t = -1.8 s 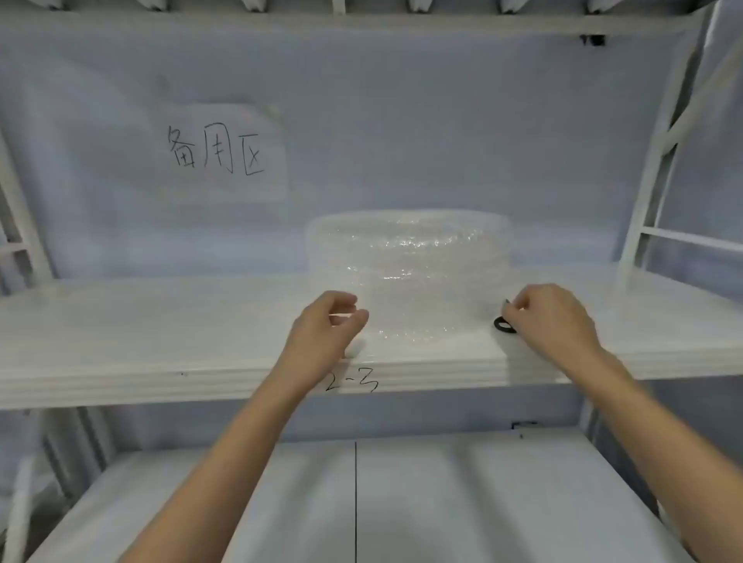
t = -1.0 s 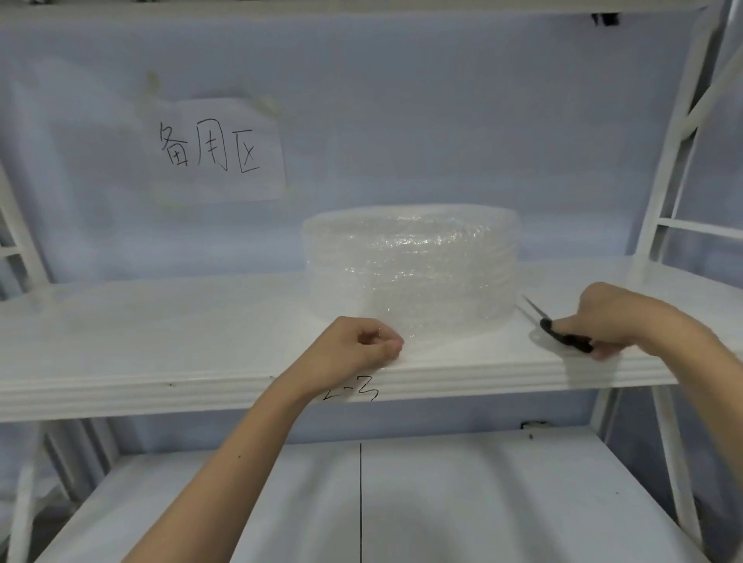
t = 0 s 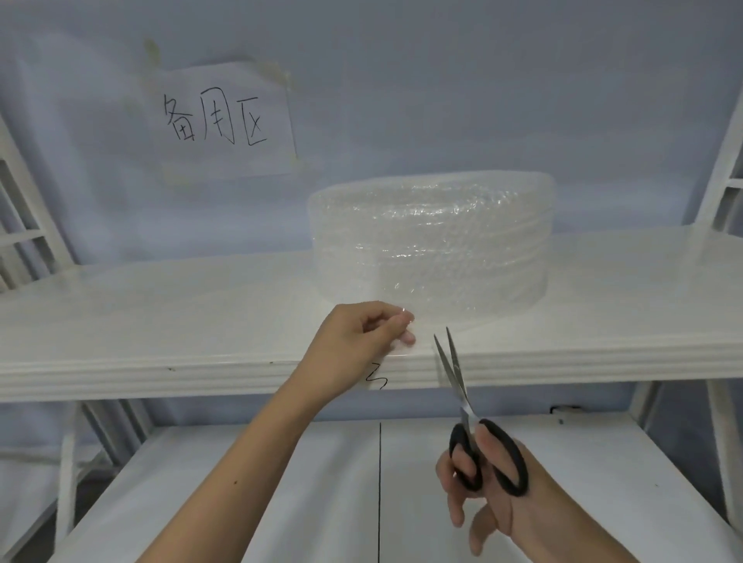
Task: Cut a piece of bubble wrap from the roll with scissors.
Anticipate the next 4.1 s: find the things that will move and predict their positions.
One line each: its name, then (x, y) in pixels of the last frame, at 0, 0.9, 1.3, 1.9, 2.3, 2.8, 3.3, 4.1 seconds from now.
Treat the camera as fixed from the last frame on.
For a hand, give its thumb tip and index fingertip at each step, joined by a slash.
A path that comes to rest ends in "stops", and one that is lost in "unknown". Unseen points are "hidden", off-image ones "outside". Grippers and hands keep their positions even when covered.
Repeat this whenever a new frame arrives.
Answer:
black-handled scissors: (470, 420) (425, 381) (418, 375) (414, 359) (411, 358) (412, 359) (415, 367) (404, 343)
left hand: (403, 315)/(413, 322) (400, 320)/(398, 328) (399, 321)/(398, 329) (397, 318)/(397, 328) (398, 321)/(396, 332) (400, 324)/(399, 336) (389, 308)/(394, 334) (388, 315)/(392, 341)
right hand: (474, 442)/(466, 483) (419, 389)/(423, 436) (410, 384)/(402, 428) (404, 365)/(416, 408) (397, 368)/(416, 412) (397, 372)/(421, 414) (401, 379)/(426, 422) (392, 353)/(410, 394)

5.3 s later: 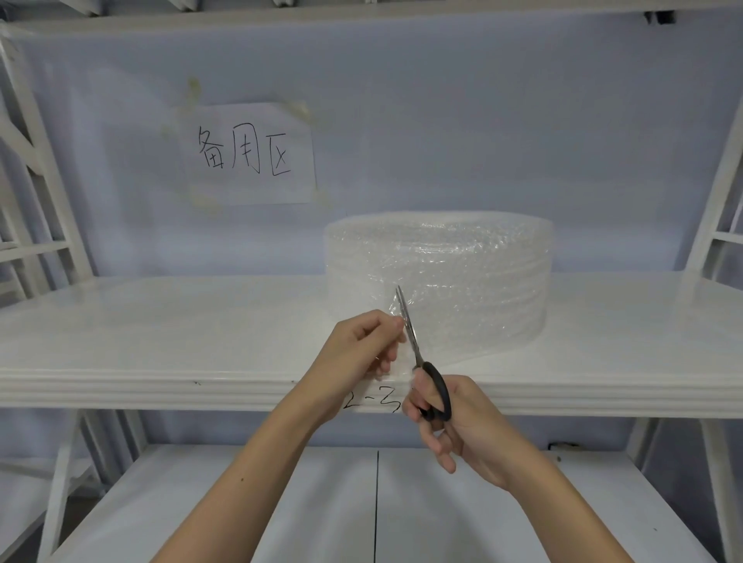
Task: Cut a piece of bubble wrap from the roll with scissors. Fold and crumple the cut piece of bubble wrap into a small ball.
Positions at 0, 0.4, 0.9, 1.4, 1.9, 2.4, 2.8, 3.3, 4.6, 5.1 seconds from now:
black-handled scissors: (420, 362) (426, 381) (418, 356) (418, 334) (408, 307) (400, 307) (539, 276) (541, 330) (525, 340) (525, 340)
small bubble wrap piece: hidden hidden hidden (406, 368) (393, 363) (392, 373) (385, 343) (381, 336) (290, 312) (290, 309)
left hand: (403, 320)/(403, 345) (395, 325)/(398, 342) (401, 333)/(403, 350) (410, 341)/(414, 358) (393, 336)/(392, 354) (397, 343)/(401, 360) (382, 325)/(394, 340) (382, 321)/(396, 311) (283, 290)/(295, 283) (288, 297)/(297, 285)
right hand: (407, 379)/(427, 414) (408, 390)/(426, 435) (408, 365)/(413, 408) (412, 341)/(417, 390) (398, 314)/(414, 362) (389, 309)/(410, 357) (514, 278)/(498, 314) (554, 316)/(574, 350) (287, 313)/(293, 300) (303, 300)/(283, 305)

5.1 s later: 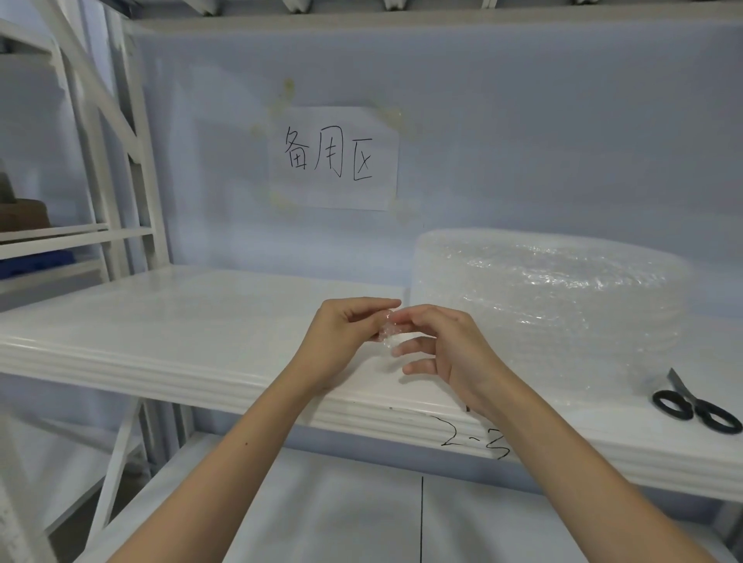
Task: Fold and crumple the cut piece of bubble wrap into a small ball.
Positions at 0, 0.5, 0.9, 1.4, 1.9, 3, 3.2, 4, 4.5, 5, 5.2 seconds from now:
small bubble wrap piece: (390, 327) (398, 338) (396, 330) (387, 324) (386, 337) (396, 325) (396, 324) (390, 325) (360, 326) (323, 319) (322, 322)
left hand: (387, 313)/(398, 301) (397, 317)/(405, 328) (394, 310)/(406, 318) (393, 298)/(400, 316) (389, 305)/(396, 308) (390, 314)/(393, 304) (388, 312)/(394, 303) (390, 306)/(392, 303) (361, 299)/(368, 303) (327, 308)/(327, 312) (324, 316)/(325, 318)
right hand: (408, 320)/(386, 322) (410, 321)/(394, 337) (406, 316)/(398, 334) (390, 309)/(381, 338) (392, 330)/(388, 339) (400, 323)/(396, 330) (400, 323)/(397, 329) (389, 330)/(389, 338) (361, 335)/(363, 340) (322, 331)/(327, 335) (323, 337)/(333, 337)

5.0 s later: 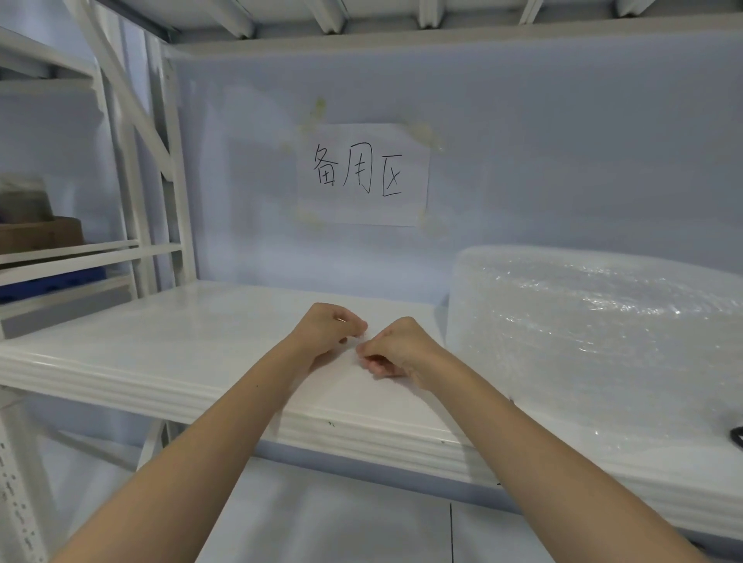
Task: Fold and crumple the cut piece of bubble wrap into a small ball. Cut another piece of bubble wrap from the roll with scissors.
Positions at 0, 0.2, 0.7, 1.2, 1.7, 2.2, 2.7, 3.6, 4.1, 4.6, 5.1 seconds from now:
black-handled scissors: (737, 436) (737, 436) (737, 436) (737, 436) (737, 436) outside outside outside (626, 505) (631, 489) (636, 482)
small bubble wrap piece: (360, 341) (358, 344) (366, 342) (387, 355) stops
left hand: (363, 329)/(362, 333) (358, 336)/(359, 339) (358, 330)/(358, 342) (364, 299)/(369, 311) (610, 407)/(605, 415) (622, 435)/(628, 441) (648, 446)/(633, 431) (645, 452)/(653, 475) (639, 457)/(646, 475) (647, 480)/(656, 500) (682, 454)/(647, 470)
right hand: (359, 354)/(364, 358) (360, 359)/(371, 361) (382, 339)/(383, 357) (508, 373)/(516, 407) outside outside outside outside (709, 552)/outside (698, 524)/outside (706, 531)/outside

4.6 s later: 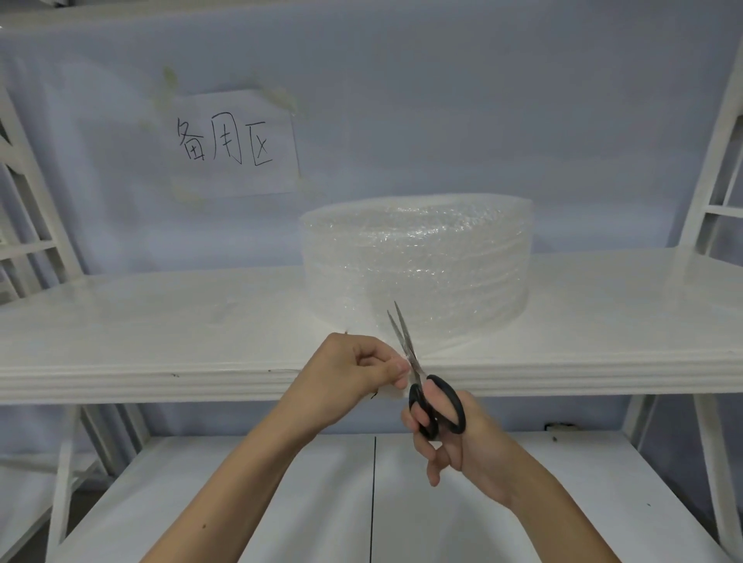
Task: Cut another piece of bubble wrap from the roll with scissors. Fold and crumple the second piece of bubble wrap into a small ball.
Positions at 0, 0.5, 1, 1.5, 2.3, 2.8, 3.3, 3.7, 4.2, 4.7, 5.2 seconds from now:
black-handled scissors: (421, 377) (422, 371) (422, 367) (424, 370) (413, 356) (416, 342) (408, 317) (402, 296) (443, 232) (530, 300) (528, 306)
small bubble wrap piece: hidden hidden hidden hidden hidden (403, 358) (398, 353) (399, 356) (370, 357) (324, 321) (284, 322)
left hand: (405, 364)/(409, 376) (396, 335)/(401, 356) (391, 317)/(399, 340) (396, 327)/(405, 348) (393, 325)/(396, 346) (397, 334)/(401, 353) (397, 336)/(400, 358) (398, 343)/(397, 363) (369, 332)/(378, 349) (323, 303)/(333, 294) (287, 298)/(309, 282)
right hand: (414, 383)/(422, 426) (405, 384)/(420, 422) (410, 384)/(423, 420) (413, 386)/(419, 426) (407, 365)/(410, 407) (398, 347)/(390, 385) (391, 321)/(390, 366) (384, 298)/(405, 345) (423, 237)/(402, 267) (541, 291)/(570, 320) (449, 267)/(477, 312)

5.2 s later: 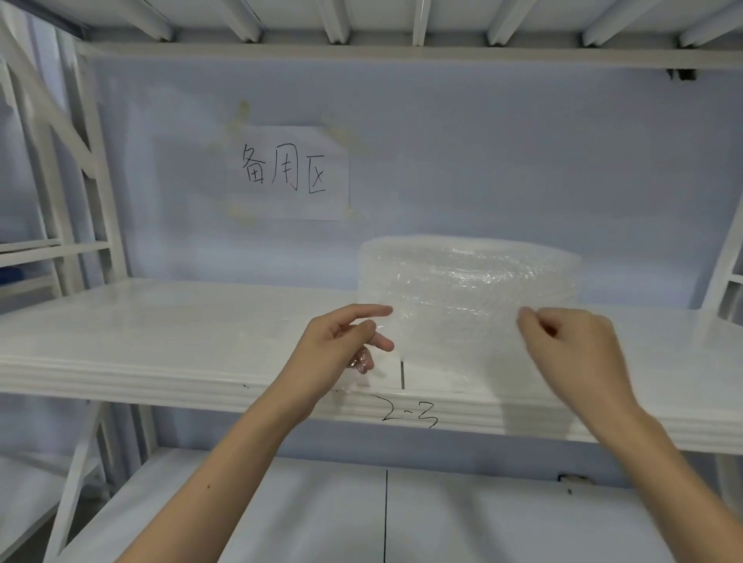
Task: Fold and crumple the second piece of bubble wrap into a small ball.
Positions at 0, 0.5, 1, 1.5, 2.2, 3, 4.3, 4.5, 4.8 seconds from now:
small bubble wrap piece: (366, 346) (341, 317) (343, 307) (339, 314) (330, 303) (332, 310) (330, 307) (332, 306) (333, 299)
left hand: (370, 324)/(392, 311) (339, 283)/(362, 293) (350, 284)/(363, 263) (345, 290)/(354, 280) (339, 282)/(344, 270) (335, 295)/(328, 301) (330, 292)/(331, 276) stops
right hand: (525, 312)/(553, 356) (373, 297)/(373, 327) (346, 294)/(339, 311) (337, 305)/(338, 316) (333, 298)/(325, 312) (335, 301)/(327, 312) (332, 312)/(331, 318) (333, 315)/(333, 311) (339, 313)/(336, 291)

